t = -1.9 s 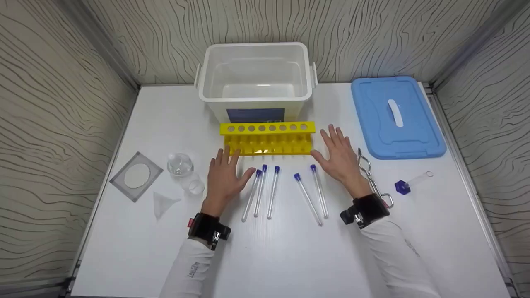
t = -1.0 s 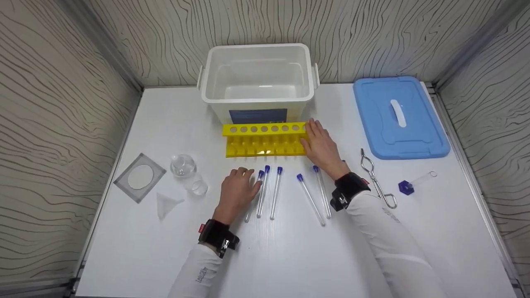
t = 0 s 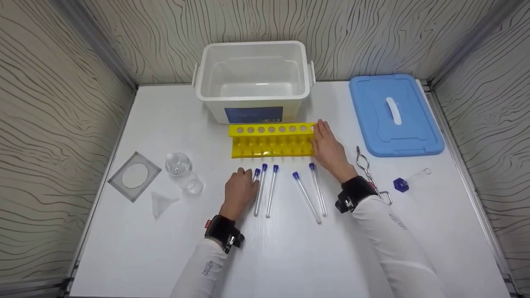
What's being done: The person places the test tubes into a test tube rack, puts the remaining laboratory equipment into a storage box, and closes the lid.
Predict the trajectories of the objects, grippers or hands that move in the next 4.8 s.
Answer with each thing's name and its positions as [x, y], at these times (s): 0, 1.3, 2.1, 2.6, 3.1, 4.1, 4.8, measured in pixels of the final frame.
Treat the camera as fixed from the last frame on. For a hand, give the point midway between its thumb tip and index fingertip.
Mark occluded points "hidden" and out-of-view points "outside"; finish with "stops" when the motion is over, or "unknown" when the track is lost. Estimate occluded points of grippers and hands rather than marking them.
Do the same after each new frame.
blue-capped test tube: [251, 193] [244, 185] [233, 160] [231, 137] [240, 125] [245, 121] [246, 130]
left hand: [260, 186] [255, 180] [247, 154] [244, 132] [249, 122] [254, 119] [254, 128]

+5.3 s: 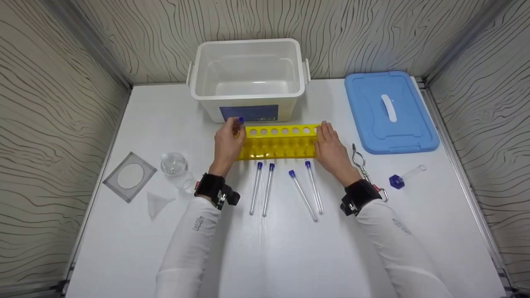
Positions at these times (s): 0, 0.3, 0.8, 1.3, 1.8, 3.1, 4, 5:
blue-capped test tube: [256, 189] [256, 189] [256, 189] [256, 189] [256, 189] [256, 189] [254, 188] [249, 172]
left hand: [250, 132] [249, 133] [248, 131] [246, 136] [252, 153] [265, 173] [265, 177] [264, 166]

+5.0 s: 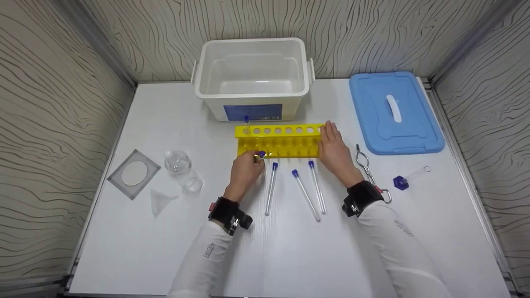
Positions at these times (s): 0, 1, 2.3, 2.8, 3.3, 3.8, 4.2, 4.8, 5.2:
blue-capped test tube: [253, 171] [251, 146] [254, 123] [255, 122] [255, 125] [257, 131] stops
left hand: [268, 165] [266, 138] [265, 119] [263, 119] [264, 121] [265, 127] [265, 129] [261, 132] [256, 135]

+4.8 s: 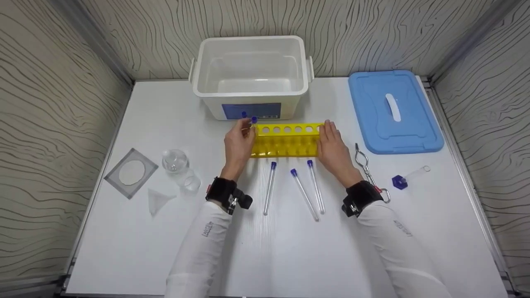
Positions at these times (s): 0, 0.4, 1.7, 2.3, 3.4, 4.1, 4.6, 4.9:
left hand: [260, 131] [255, 134] [249, 160] [253, 164] stops
right hand: [326, 141] [326, 140] [326, 140] [326, 140] [331, 146] [341, 163] [346, 169] [345, 173]

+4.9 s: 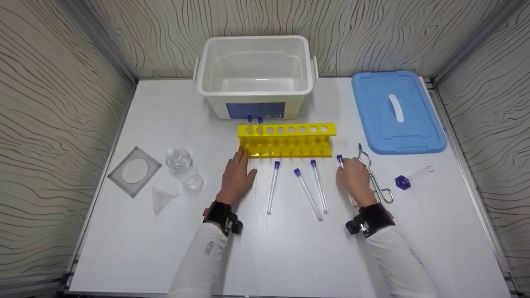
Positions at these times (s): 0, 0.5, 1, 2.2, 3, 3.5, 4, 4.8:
blue-capped test tube: [348, 180] [346, 176] [344, 167] [315, 126] [285, 118] [275, 128] [271, 133] [270, 133]
right hand: [348, 173] [348, 166] [347, 155] [329, 122] [298, 118] [284, 123] [276, 130] [292, 130]

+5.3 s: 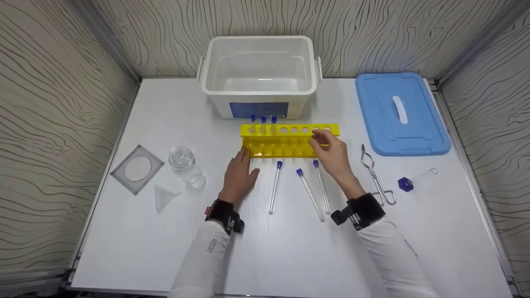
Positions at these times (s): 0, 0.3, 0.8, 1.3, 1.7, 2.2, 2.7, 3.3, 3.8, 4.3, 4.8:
blue-capped test tube: [322, 186] [322, 186] [322, 186] [322, 186] [322, 187] [324, 186] [326, 185] [324, 171] [314, 152] [303, 135] [290, 122]
right hand: [317, 143] [324, 151] [327, 165] [324, 173] [322, 177] [323, 177] [323, 174] [321, 161] [321, 142] [312, 131] [301, 120]

